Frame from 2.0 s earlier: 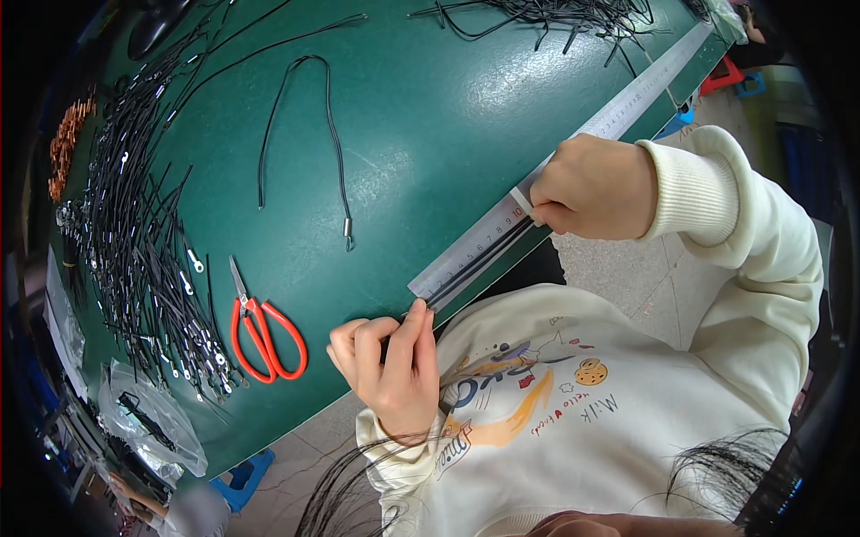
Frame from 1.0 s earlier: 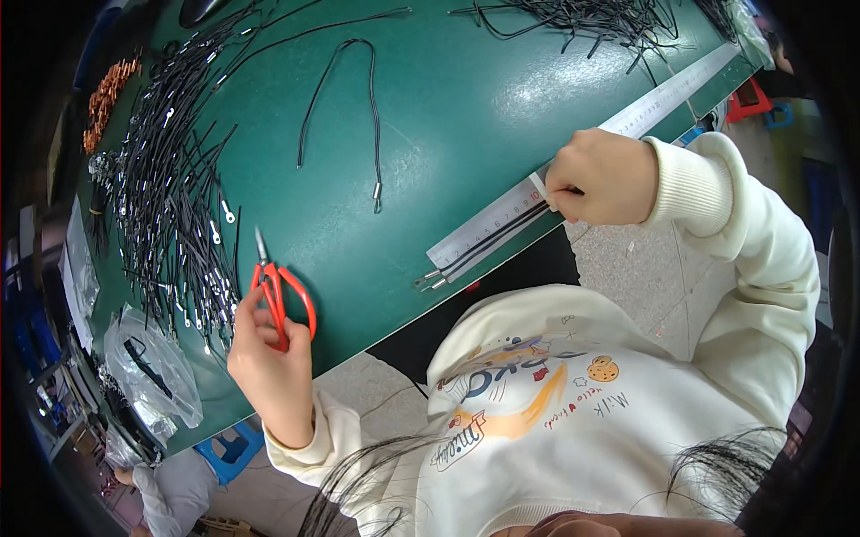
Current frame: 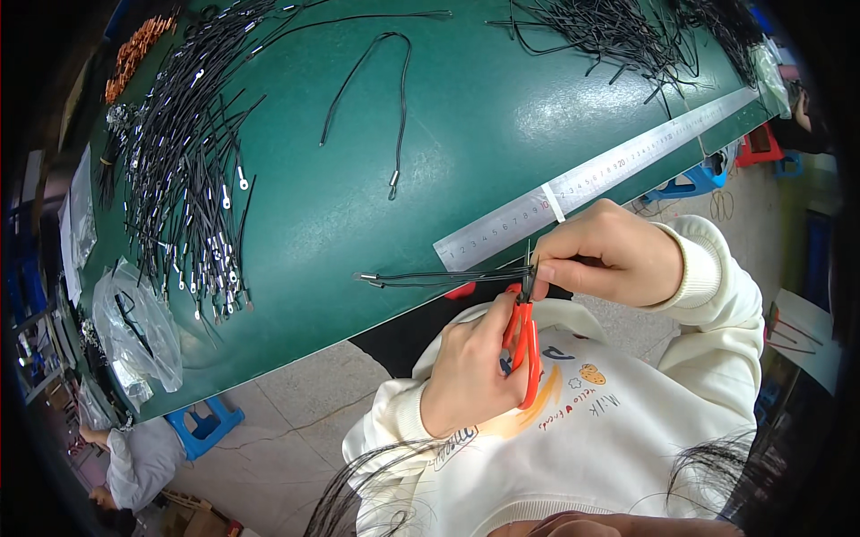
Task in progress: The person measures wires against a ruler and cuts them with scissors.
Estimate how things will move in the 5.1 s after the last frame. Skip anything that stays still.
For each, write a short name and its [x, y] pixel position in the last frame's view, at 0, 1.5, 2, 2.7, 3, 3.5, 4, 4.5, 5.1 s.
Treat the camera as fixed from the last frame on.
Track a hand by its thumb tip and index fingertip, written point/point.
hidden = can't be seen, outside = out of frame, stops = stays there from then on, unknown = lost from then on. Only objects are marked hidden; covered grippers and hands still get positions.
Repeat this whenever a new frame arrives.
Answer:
red-handled scissors: [524, 329] [428, 296] [308, 269] [243, 222] stops
pair of black wires with ring terminals: [450, 278] [313, 285] [313, 285] hidden hidden hidden hidden hidden hidden
bent black wire with ring terminal: [403, 36] [403, 36] [403, 36] [441, 176] [444, 179] [408, 104] [439, 213] [488, 266] [513, 303]
black wire with ring terminal: [343, 19] [343, 19] [343, 19] [343, 19] [346, 32] [427, 205] [443, 214] [486, 274] [513, 306]
left hand: [517, 348]/[518, 310] [444, 319]/[440, 280] [313, 280]/[296, 261] [383, 221]/[355, 172] [403, 213]/[390, 199] [374, 246]/[354, 217] [408, 283]/[405, 251] [459, 299]/[460, 276] [491, 322]/[503, 306]
right hand: [547, 274]/[548, 292] [399, 248]/[419, 256] [607, 25]/[594, 4] [362, 125]/[361, 119] [356, 31]/[360, 21] [442, 200]/[434, 187] [474, 191]/[459, 172] [509, 264]/[520, 268] [532, 300]/[528, 293]

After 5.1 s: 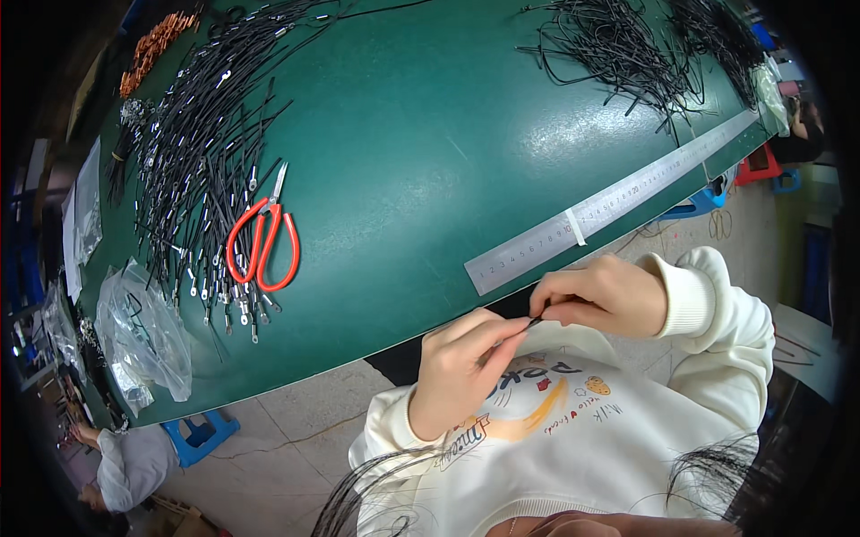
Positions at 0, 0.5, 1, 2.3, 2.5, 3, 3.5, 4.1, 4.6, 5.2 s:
red-handled scissors: [267, 231] [267, 231] [267, 231] [267, 231] [267, 231] [267, 231] [267, 231] [267, 231] [267, 231] [494, 362]
bent black wire with ring terminal: [533, 321] [495, 278] [490, 280] [524, 261] [528, 262] [528, 260] [526, 261] [519, 261] [525, 261] [518, 259]
black wire with ring terminal: [533, 324] [496, 281] [492, 281] [526, 262] [529, 263] [530, 262] [528, 263] [522, 264] [528, 265] [521, 263]
left hand: [511, 338]/[523, 323] [471, 301]/[469, 286] [471, 301]/[469, 287] [466, 303]/[466, 288] [468, 304]/[469, 286] [466, 305]/[467, 288] [462, 303]/[464, 287] [450, 302]/[455, 285] [279, 272]/[261, 248] [491, 381]/[501, 345]
right hand: [551, 318]/[546, 311] [511, 271]/[521, 258] [509, 275]/[523, 262] [579, 243]/[587, 252] [587, 239]/[596, 250] [581, 237]/[594, 249] [583, 235]/[598, 251] [578, 234]/[590, 242] [585, 237]/[597, 246] [580, 239]/[588, 252]

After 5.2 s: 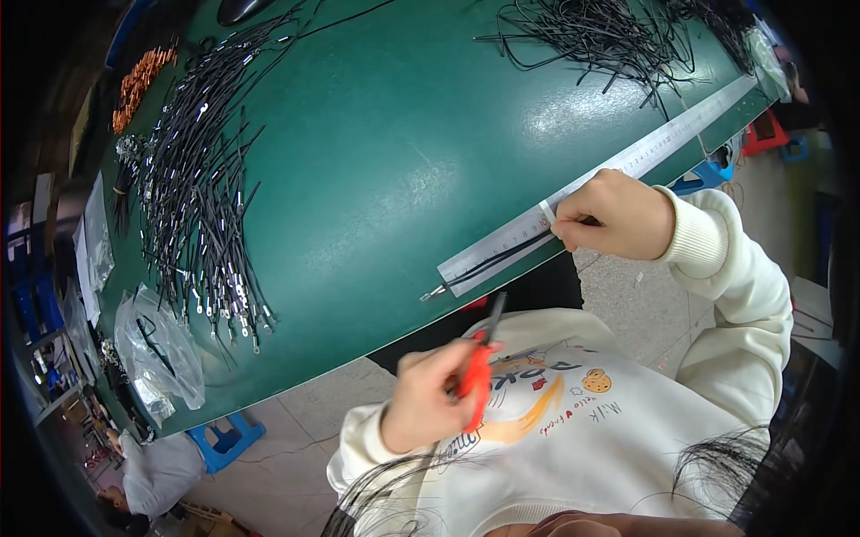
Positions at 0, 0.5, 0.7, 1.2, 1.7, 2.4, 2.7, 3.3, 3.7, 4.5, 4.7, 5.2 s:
red-handled scissors: [481, 360] [530, 334] [534, 328] [539, 328] [513, 325] [430, 315] [448, 339] [282, 262] [288, 249] [290, 249] [290, 250] [281, 254]
bent black wire with ring terminal: [500, 255] [470, 266] [467, 271] [459, 277] [409, 289] [313, 305] [313, 305] hidden hidden hidden hidden hidden
black wire with ring terminal: [501, 259] [470, 276] [468, 280] [460, 287] [407, 308] [315, 311] [315, 311] hidden hidden hidden hidden hidden
black wire with ring terminal: [336, 21] [336, 21] [336, 21] [336, 21] [336, 21] [336, 21] [336, 21] [336, 21] [341, 22] [374, 42] [377, 43] [374, 142]
black wire with ring terminal: hidden hidden hidden hidden hidden hidden hidden hidden hidden [429, 32] [430, 75] [384, 122]
left hand: [479, 378]/[487, 342] [531, 356]/[538, 314] [536, 346]/[537, 309] [533, 340]/[532, 300] [512, 332]/[503, 299] [444, 326]/[443, 298] [442, 343]/[446, 318] [293, 276]/[265, 257] [290, 275]/[270, 261] [289, 273]/[275, 263] [289, 274]/[276, 265] [308, 282]/[281, 264]
right hand: [564, 229]/[575, 242] [557, 265]/[565, 280] [553, 272]/[561, 289] [548, 279]/[556, 293] [506, 289]/[517, 298] [389, 285]/[414, 290] [436, 172]/[458, 186] outside [338, 29]/[325, 12] [432, 8]/[412, 21] [388, 43]/[376, 39] [369, 127]/[372, 123]

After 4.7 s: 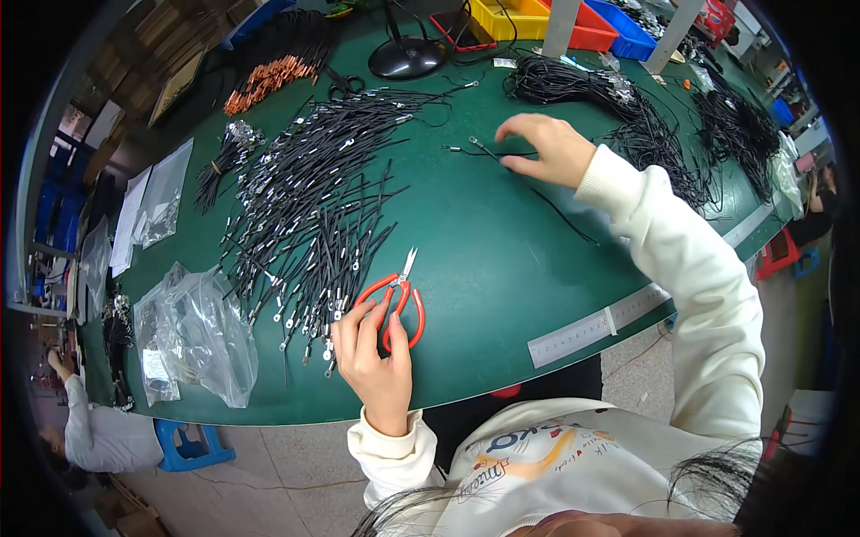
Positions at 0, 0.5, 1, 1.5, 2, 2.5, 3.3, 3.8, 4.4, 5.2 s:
black wire with ring terminal: [511, 154] [503, 236] [540, 377] [568, 363] [562, 369] [556, 369] [539, 359] stops
black wire with ring terminal: [540, 193] [510, 222] [539, 374] [565, 367] [557, 376] [551, 377] [536, 367] stops
left hand: [390, 319]/[382, 306] [412, 330]/[399, 307] [534, 379]/[529, 350] [530, 384]/[526, 381] [538, 387]/[540, 377] [533, 386]/[534, 374] [514, 379]/[517, 366] [516, 378]/[518, 362] stops
right hand: [517, 157]/[508, 150] [500, 223]/[500, 220] [559, 370]/[554, 375] [592, 350]/[591, 348] [582, 373]/[580, 368] [574, 373]/[577, 371] [553, 362]/[574, 359] [556, 360]/[576, 357] [567, 352]/[582, 357] [560, 357]/[579, 351]

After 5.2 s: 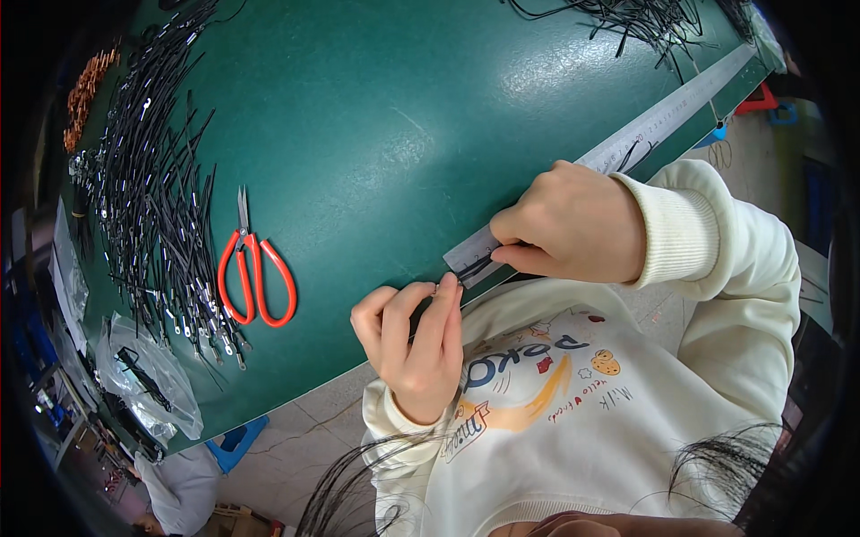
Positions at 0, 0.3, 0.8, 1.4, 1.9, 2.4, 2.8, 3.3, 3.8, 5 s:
red-handled scissors: [253, 260] [253, 260] [253, 260] [253, 260] [253, 260] [253, 260] [244, 262] [270, 275] [457, 399] [517, 328]
black wire with ring terminal: [477, 263] [481, 262] [512, 238] [513, 238] [508, 243] [505, 236] [494, 225] [478, 235] [422, 281] [411, 316]
black wire with ring terminal: [480, 268] [484, 266] [514, 242] [514, 243] [509, 247] [507, 239] [498, 232] [483, 242] [431, 288] [407, 324]
left hand: [453, 295]/[450, 278] [457, 290]/[452, 273] [450, 288]/[451, 276] [444, 288]/[449, 276] [443, 291]/[447, 279] [336, 301]/[309, 279] [249, 304]/[231, 282] [284, 316]/[252, 280] [466, 393]/[468, 353] [514, 335]/[501, 289]
right hand: [505, 257]/[533, 243] [507, 257]/[533, 246] [573, 212]/[581, 217] [583, 200]/[593, 212] [582, 196]/[589, 202] [584, 186]/[595, 198] [578, 189]/[589, 202] [577, 219]/[583, 234] [547, 273]/[550, 281] [527, 289]/[528, 286]

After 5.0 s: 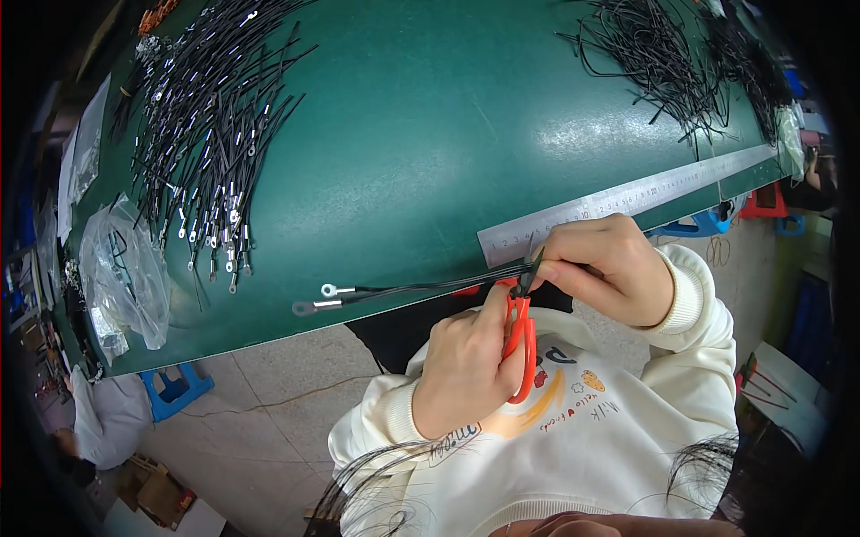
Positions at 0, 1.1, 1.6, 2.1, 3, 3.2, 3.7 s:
red-handled scissors: [520, 322] [425, 302] [382, 254] [335, 206] [313, 186] stops
black wire with ring terminal: [430, 285] [361, 137] [331, 112] hidden hidden hidden hidden
black wire with ring terminal: [423, 291] [400, 248] [348, 190] [298, 161] hidden hidden hidden
short black wire with ring terminal: hidden outside outside outside [406, 100] [464, 205] [536, 226]
left hand: [514, 330]/[513, 285] [417, 307]/[410, 286] [380, 261]/[371, 235] [338, 217]/[321, 196] [434, 216]/[415, 177] [425, 243]/[426, 229] [462, 271]/[467, 263]
right hand: [547, 275]/[546, 277] [671, 89]/[658, 65] [385, 159]/[350, 130] outside [433, 167]/[438, 173] [515, 206]/[511, 177] [538, 292]/[536, 285]

